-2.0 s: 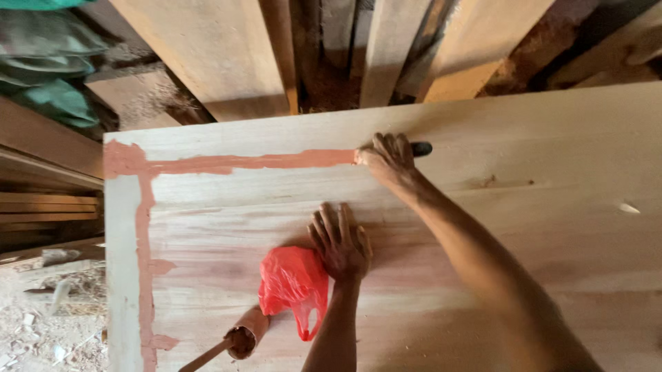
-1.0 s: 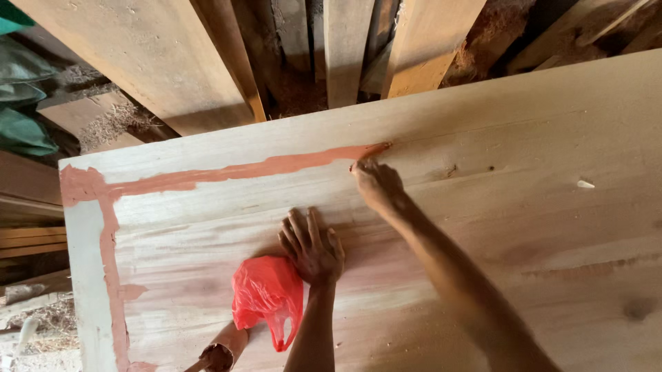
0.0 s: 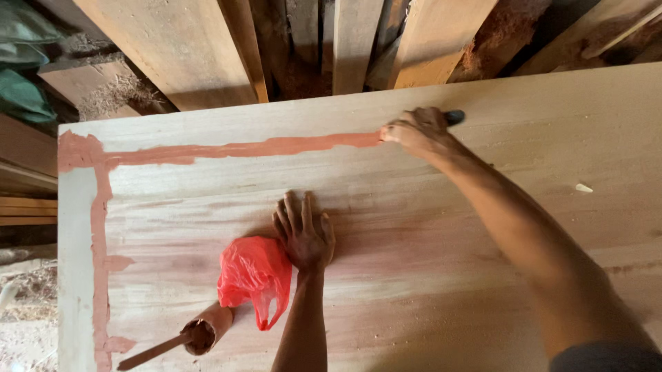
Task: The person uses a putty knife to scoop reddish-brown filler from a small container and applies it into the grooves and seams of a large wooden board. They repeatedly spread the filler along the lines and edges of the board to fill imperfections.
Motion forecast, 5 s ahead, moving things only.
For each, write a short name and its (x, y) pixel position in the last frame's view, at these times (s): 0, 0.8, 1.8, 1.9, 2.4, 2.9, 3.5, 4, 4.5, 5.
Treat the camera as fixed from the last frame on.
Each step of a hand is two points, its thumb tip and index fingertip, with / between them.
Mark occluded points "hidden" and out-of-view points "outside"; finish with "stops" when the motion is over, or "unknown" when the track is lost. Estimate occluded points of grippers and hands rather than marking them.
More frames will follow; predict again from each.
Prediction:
putty knife with dark handle: (422, 125) (407, 169) (441, 120) (456, 118) (487, 137) (428, 163) (470, 116) (433, 122) (453, 171) (454, 175)
left hand: (324, 214)/(304, 194) (332, 211)/(313, 191) (399, 186)/(365, 179) (400, 186)/(365, 179) (400, 185)/(364, 180) (402, 187)/(366, 181) (402, 186)/(366, 179) (401, 185)/(365, 180) (400, 186)/(363, 180) (401, 191)/(364, 185)
right hand: (393, 135)/(402, 146) (399, 159)/(403, 140) (426, 117)/(420, 128) (439, 115)/(435, 126) (478, 137)/(471, 119) (422, 162)/(425, 136) (449, 119)/(451, 126) (419, 119)/(419, 125) (452, 175)/(441, 166) (446, 170)/(442, 162)

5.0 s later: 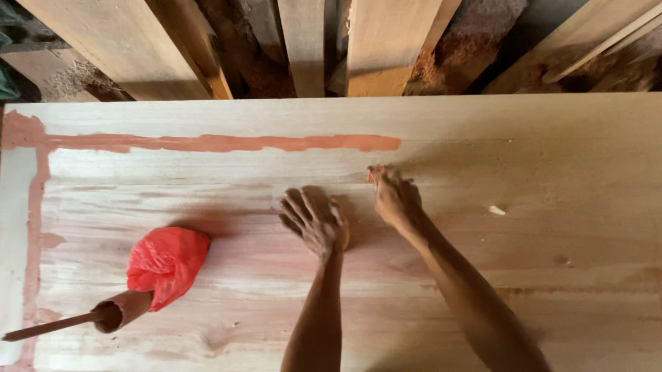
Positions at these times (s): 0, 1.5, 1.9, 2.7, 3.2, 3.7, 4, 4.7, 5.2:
putty knife with dark handle: (388, 188) (400, 173) (384, 178) (385, 170) (384, 217) (354, 279) (284, 310) (152, 316) (53, 304)
red plastic bag: (168, 263) (168, 263) (168, 263) (168, 263) (168, 263) (168, 263) (150, 234) (167, 311) (167, 311)
small filler container with stirring stick: (121, 310) (121, 310) (121, 310) (121, 310) (121, 310) (121, 310) (121, 310) (121, 310) (77, 286)
left hand: (332, 198)/(297, 188) (324, 198)/(291, 186) (322, 199)/(286, 187) (311, 196)/(282, 183) (314, 193)/(276, 176) (266, 220)/(250, 194) (169, 256)/(143, 224) (138, 334)/(145, 326) (77, 301)/(40, 277)
right hand: (379, 182)/(379, 173) (371, 178)/(370, 179) (359, 188)/(355, 188) (362, 175)/(351, 175) (375, 224)/(372, 204) (345, 275)/(345, 273) (274, 307)/(278, 300) (143, 319)/(146, 311) (43, 310)/(65, 305)

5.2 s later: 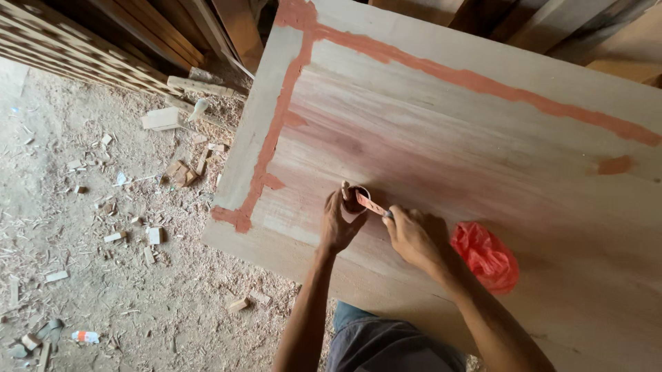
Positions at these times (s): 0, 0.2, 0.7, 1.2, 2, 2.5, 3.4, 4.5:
putty knife with dark handle: (391, 216) (379, 219) (383, 218) (390, 228) (455, 185) (448, 135) (473, 108) (429, 72)
small filler container with stirring stick: (356, 200) (354, 206) (357, 211) (357, 208) (353, 170) (347, 156) stops
left hand: (367, 215)/(342, 184) (369, 212)/(342, 189) (365, 218)/(345, 192) (369, 216)/(345, 196) (369, 177)/(332, 166) (371, 174)/(334, 184) (375, 171)/(337, 180) (371, 165)/(333, 173)
right hand: (387, 218)/(396, 220) (379, 219)/(382, 222) (379, 217)/(388, 228) (379, 228)/(381, 237) (457, 179)/(449, 175) (450, 147)/(453, 133) (467, 106)/(439, 104) (416, 86)/(406, 88)

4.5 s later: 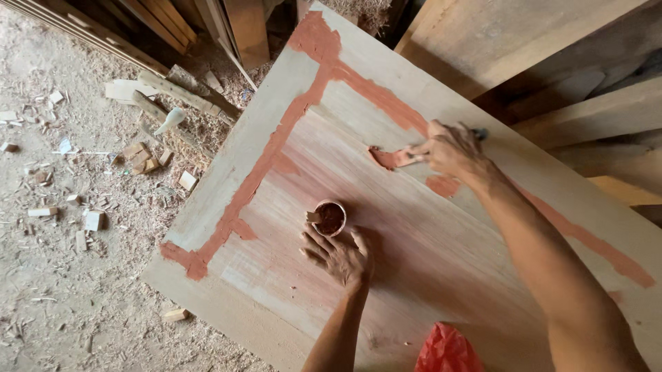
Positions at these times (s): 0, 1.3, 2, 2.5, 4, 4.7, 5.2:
putty knife with dark handle: (434, 147) (488, 212) (482, 213) (510, 283) (471, 206) (557, 264) (632, 321)
left hand: (352, 227)/(309, 226) (353, 227)/(310, 224) (351, 229)/(309, 229) (348, 228)/(305, 226) (345, 226)/(301, 225) (426, 271)/(396, 253) (449, 283)/(423, 263)
right hand: (418, 157)/(407, 155) (475, 208)/(453, 200) (463, 208)/(458, 198) (500, 273)/(512, 257) (456, 204)/(454, 208) (533, 256)/(517, 253) (616, 309)/(588, 298)

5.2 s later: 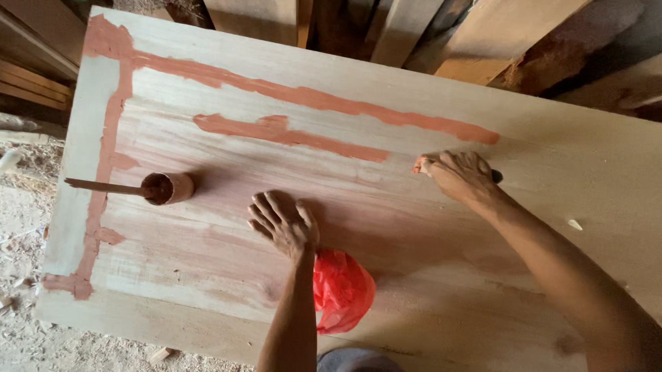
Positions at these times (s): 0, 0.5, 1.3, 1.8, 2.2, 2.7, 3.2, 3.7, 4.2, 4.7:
putty knife with dark handle: (458, 170) (422, 208) (418, 178) (418, 162) (462, 182) (493, 238) (483, 285) (514, 309) (546, 268) (484, 208)
left hand: (298, 202)/(264, 192) (296, 200)/(262, 189) (297, 202)/(263, 190) (298, 200)/(265, 188) (299, 203)/(266, 190) (300, 193)/(264, 183) (296, 195)/(262, 182) (405, 217)/(383, 196) (426, 221)/(399, 201) (424, 217)/(398, 197)
right hand: (441, 165)/(420, 166) (413, 207)/(420, 186) (409, 177)/(391, 164) (401, 161)/(397, 158) (446, 174)/(444, 176) (485, 233)/(482, 216) (503, 275)/(480, 270) (534, 299)/(508, 297) (557, 254)/(529, 258) (470, 212)/(486, 187)

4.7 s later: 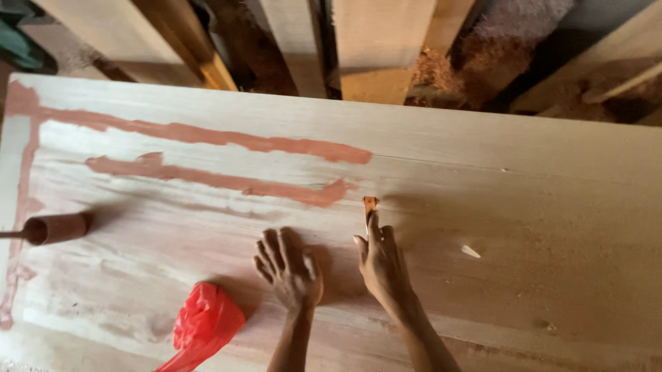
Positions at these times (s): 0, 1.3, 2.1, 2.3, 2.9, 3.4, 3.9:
putty knife with dark handle: (373, 234) (397, 189) (511, 222) (495, 245) (470, 245) (428, 234) (462, 201)
left hand: (307, 249)/(278, 229) (300, 242)/(272, 222) (299, 238)/(272, 221) (302, 235)/(273, 220) (360, 244)/(323, 229) stops
right hand: (357, 240)/(374, 210) (378, 194)/(372, 188) (475, 221)/(468, 207) (476, 237)/(476, 215) (465, 244)/(464, 220) (427, 240)/(432, 218) (446, 206)/(441, 208)

